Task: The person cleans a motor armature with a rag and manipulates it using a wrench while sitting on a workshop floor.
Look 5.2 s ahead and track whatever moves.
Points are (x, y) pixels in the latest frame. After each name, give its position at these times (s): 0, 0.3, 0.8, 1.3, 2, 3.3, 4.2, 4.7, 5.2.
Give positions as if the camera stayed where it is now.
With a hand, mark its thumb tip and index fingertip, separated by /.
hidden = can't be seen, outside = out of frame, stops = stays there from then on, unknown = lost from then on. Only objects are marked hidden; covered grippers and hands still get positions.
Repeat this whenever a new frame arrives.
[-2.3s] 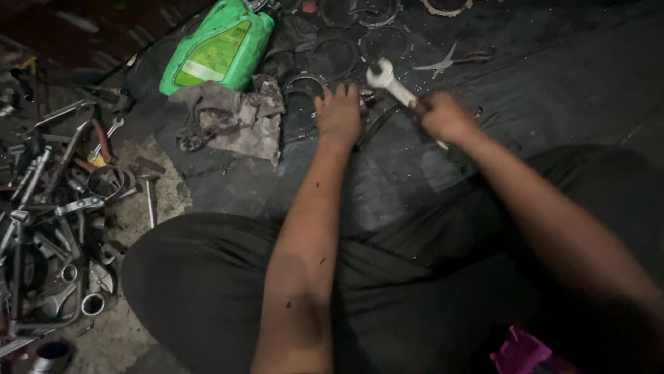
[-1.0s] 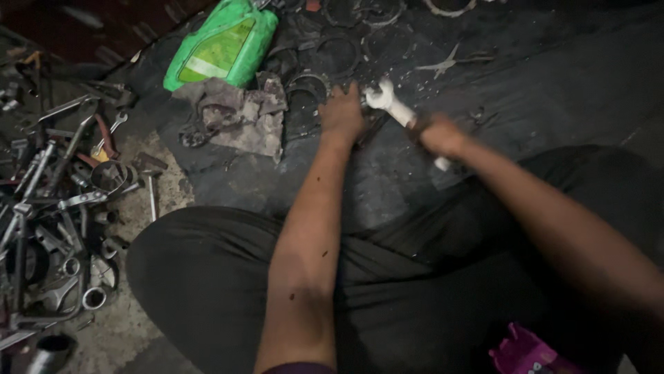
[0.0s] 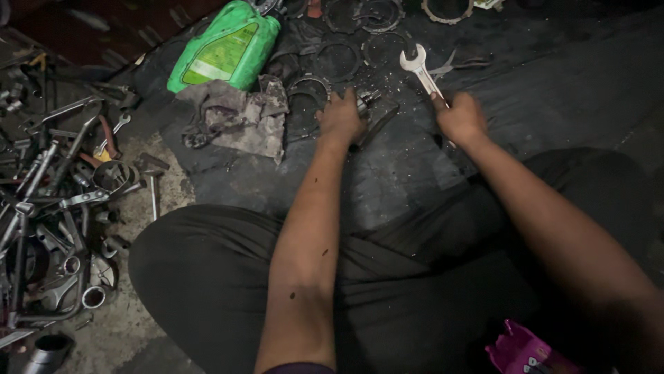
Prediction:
large silver open-ended wrench: (435, 97) (438, 102) (424, 113) (428, 117) (433, 122) stops
left hand: (365, 123)/(350, 91) (365, 124)/(350, 90) (366, 122)/(352, 91) (371, 124)/(351, 98) (367, 125)/(353, 99) (366, 125)/(354, 90) (415, 157)/(401, 114) (528, 335)/(557, 301) (450, 203)/(461, 189)
right hand: (432, 96)/(438, 97) (433, 103)/(440, 104) (424, 118)/(429, 108) (387, 78)/(385, 71) (412, 69)/(407, 65) (438, 69)/(426, 63) (449, 77)/(437, 82) (447, 81)/(440, 88) (456, 75)/(448, 78)

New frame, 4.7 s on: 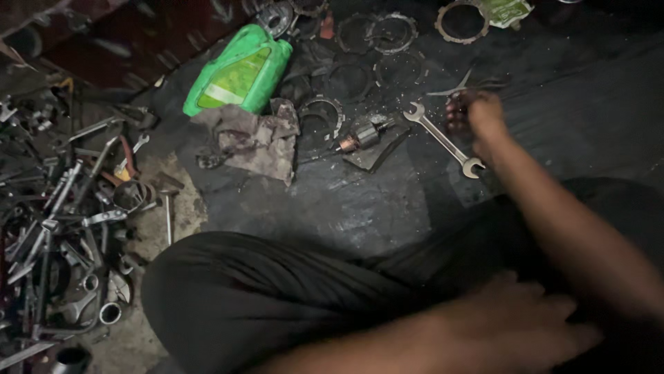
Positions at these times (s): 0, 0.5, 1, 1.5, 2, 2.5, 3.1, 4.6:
dirty grey rag: (250, 141) (250, 141) (246, 123) (330, 57) (433, 99) (417, 114) (419, 109) (436, 112)
left hand: outside/(574, 343) (460, 228)/(473, 213) (290, 131)/(279, 125) (324, 37)/(316, 30) (427, 98)/(419, 78) (412, 104)/(398, 90) (411, 97)/(408, 98) (429, 105)/(422, 97)
right hand: (463, 94)/(455, 101) (473, 88)/(464, 91) (474, 83)/(465, 83) (466, 88)/(460, 80) (441, 93)/(437, 89) (431, 107)/(431, 77) (432, 105)/(420, 97) (438, 82)/(444, 98)

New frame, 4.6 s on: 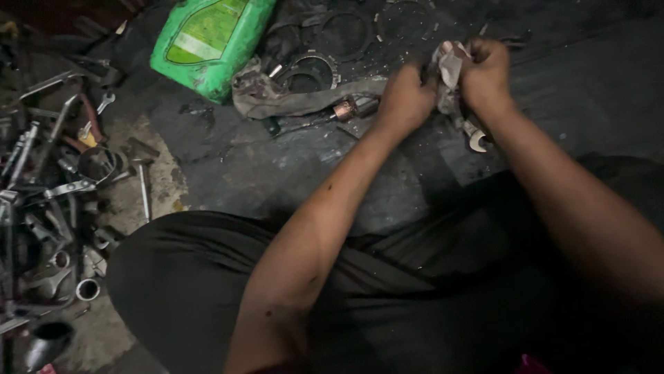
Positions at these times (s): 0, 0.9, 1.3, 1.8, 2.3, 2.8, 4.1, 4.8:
dirty grey rag: (444, 83) (433, 80) (421, 72) (420, 77) (403, 85) (435, 70) (345, 238) (380, 270)
left hand: (435, 73)/(427, 63) (444, 70)/(411, 37) (419, 49)/(411, 51) (414, 40)/(410, 69) (378, 28)/(376, 40) (405, 42)/(385, 36) (381, 28)/(380, 28) (381, 53)/(383, 46)
right hand: (447, 45)/(452, 64) (448, 54)/(444, 50) (466, 29)/(469, 21) (451, 43)/(443, 44) (460, 40)/(469, 22) (473, 19)/(471, 28) (371, 238)/(351, 218) (411, 281)/(398, 284)

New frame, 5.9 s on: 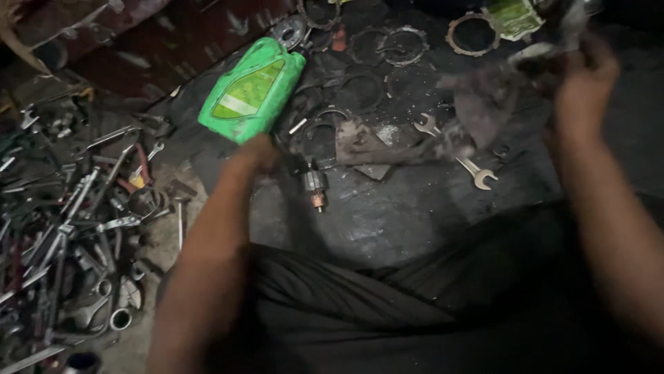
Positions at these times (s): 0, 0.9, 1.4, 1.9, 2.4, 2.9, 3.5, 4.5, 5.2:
large silver open-ended wrench: (458, 155) (458, 155) (455, 165) (450, 163) (445, 156) (456, 146) (412, 163) (396, 138) (397, 166)
dirty grey rag: (477, 109) (522, 111) stops
motor armature with copper end: (314, 183) (309, 176) (335, 128) (363, 156) (365, 149) (364, 147) (366, 139) (362, 134) (361, 132)
left hand: (291, 148)/(274, 147) (308, 148)/(294, 149) (298, 101)/(303, 121) (332, 146)/(330, 164) (367, 143)/(337, 123) (363, 161)/(356, 131) (358, 150)/(350, 129) (353, 144)/(349, 124) (353, 139)/(345, 119)
right hand: (564, 55)/(561, 44) (457, 132)/(467, 124) (454, 172)/(462, 160) (461, 177)/(466, 165) (451, 166)/(461, 158) (459, 135)/(465, 136) (419, 161)/(426, 158) (417, 149)/(423, 150) (411, 173)/(416, 169)

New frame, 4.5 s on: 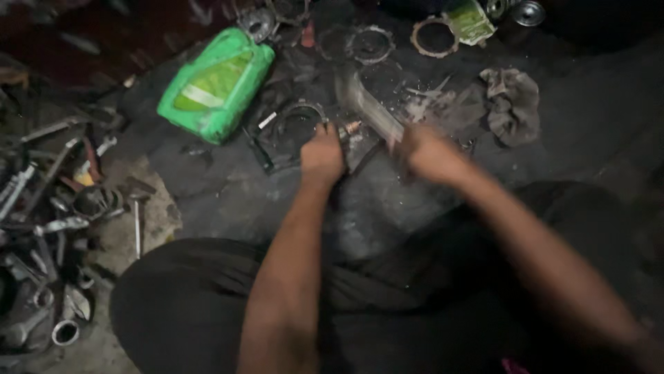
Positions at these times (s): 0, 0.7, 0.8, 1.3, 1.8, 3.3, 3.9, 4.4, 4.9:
large silver open-ended wrench: (386, 125) (385, 153) (387, 121) (403, 98) (419, 108) (375, 162) (471, 47) hidden hidden
left hand: (334, 141)/(330, 121) (334, 136)/(326, 117) (327, 143)/(321, 120) (335, 151)/(327, 130) (342, 154)/(333, 129) (339, 156)/(322, 129) (335, 148)/(327, 123) (332, 146)/(330, 126) (337, 152)/(330, 124)
right hand: (397, 144)/(402, 145) (390, 169)/(394, 165) (399, 146)/(403, 142) (409, 134)/(411, 141) (424, 129)/(424, 144) (406, 164)/(408, 159) (452, 106)/(439, 111) (464, 99)/(462, 90) (486, 48)/(464, 51)

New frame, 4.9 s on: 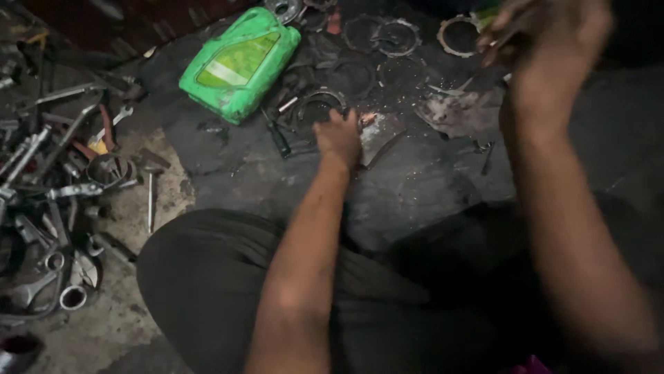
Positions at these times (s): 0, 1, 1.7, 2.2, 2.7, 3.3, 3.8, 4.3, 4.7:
large silver open-ended wrench: hidden (462, 85) (415, 131) (428, 98) (429, 92) (441, 106) (479, 86) (505, 75) (451, 65)
right hand: (535, 40)/(511, 41) (444, 123)/(438, 132) (422, 141)/(428, 149) (440, 137)/(439, 140) (442, 133)/(441, 143) (441, 126)/(440, 128) (468, 119)/(458, 121) (493, 99)/(473, 103) (461, 102)/(448, 113)

